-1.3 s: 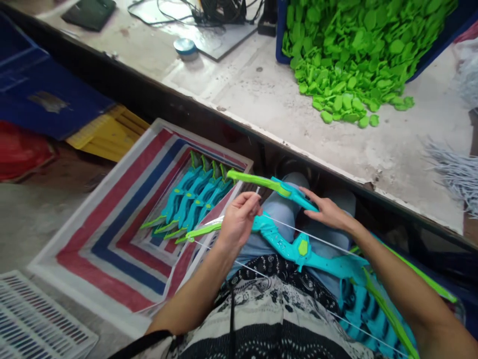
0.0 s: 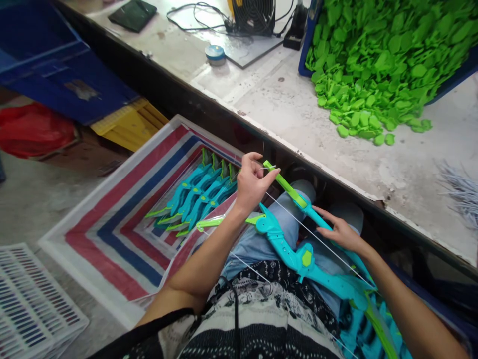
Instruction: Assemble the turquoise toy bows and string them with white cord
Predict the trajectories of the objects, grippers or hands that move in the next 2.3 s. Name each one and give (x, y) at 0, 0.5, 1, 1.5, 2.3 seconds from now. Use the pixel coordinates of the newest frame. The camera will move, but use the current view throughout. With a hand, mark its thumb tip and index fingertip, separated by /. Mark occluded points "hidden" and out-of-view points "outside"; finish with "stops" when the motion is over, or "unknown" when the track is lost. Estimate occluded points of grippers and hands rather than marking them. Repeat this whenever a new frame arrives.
turquoise toy bow with green tips: (327, 226) (317, 229) (321, 240) (327, 236) (324, 232)
white cord: (314, 236) (313, 266) (303, 263) (272, 159) (254, 197)
left hand: (275, 170)/(268, 162) (257, 185)/(256, 176) (257, 185)/(258, 179) (260, 184)/(266, 185) (248, 174)/(247, 178)
right hand: (317, 228)/(310, 207) (310, 227)/(308, 207) (257, 179)/(259, 181) (299, 111)/(293, 118) (250, 175)/(247, 177)

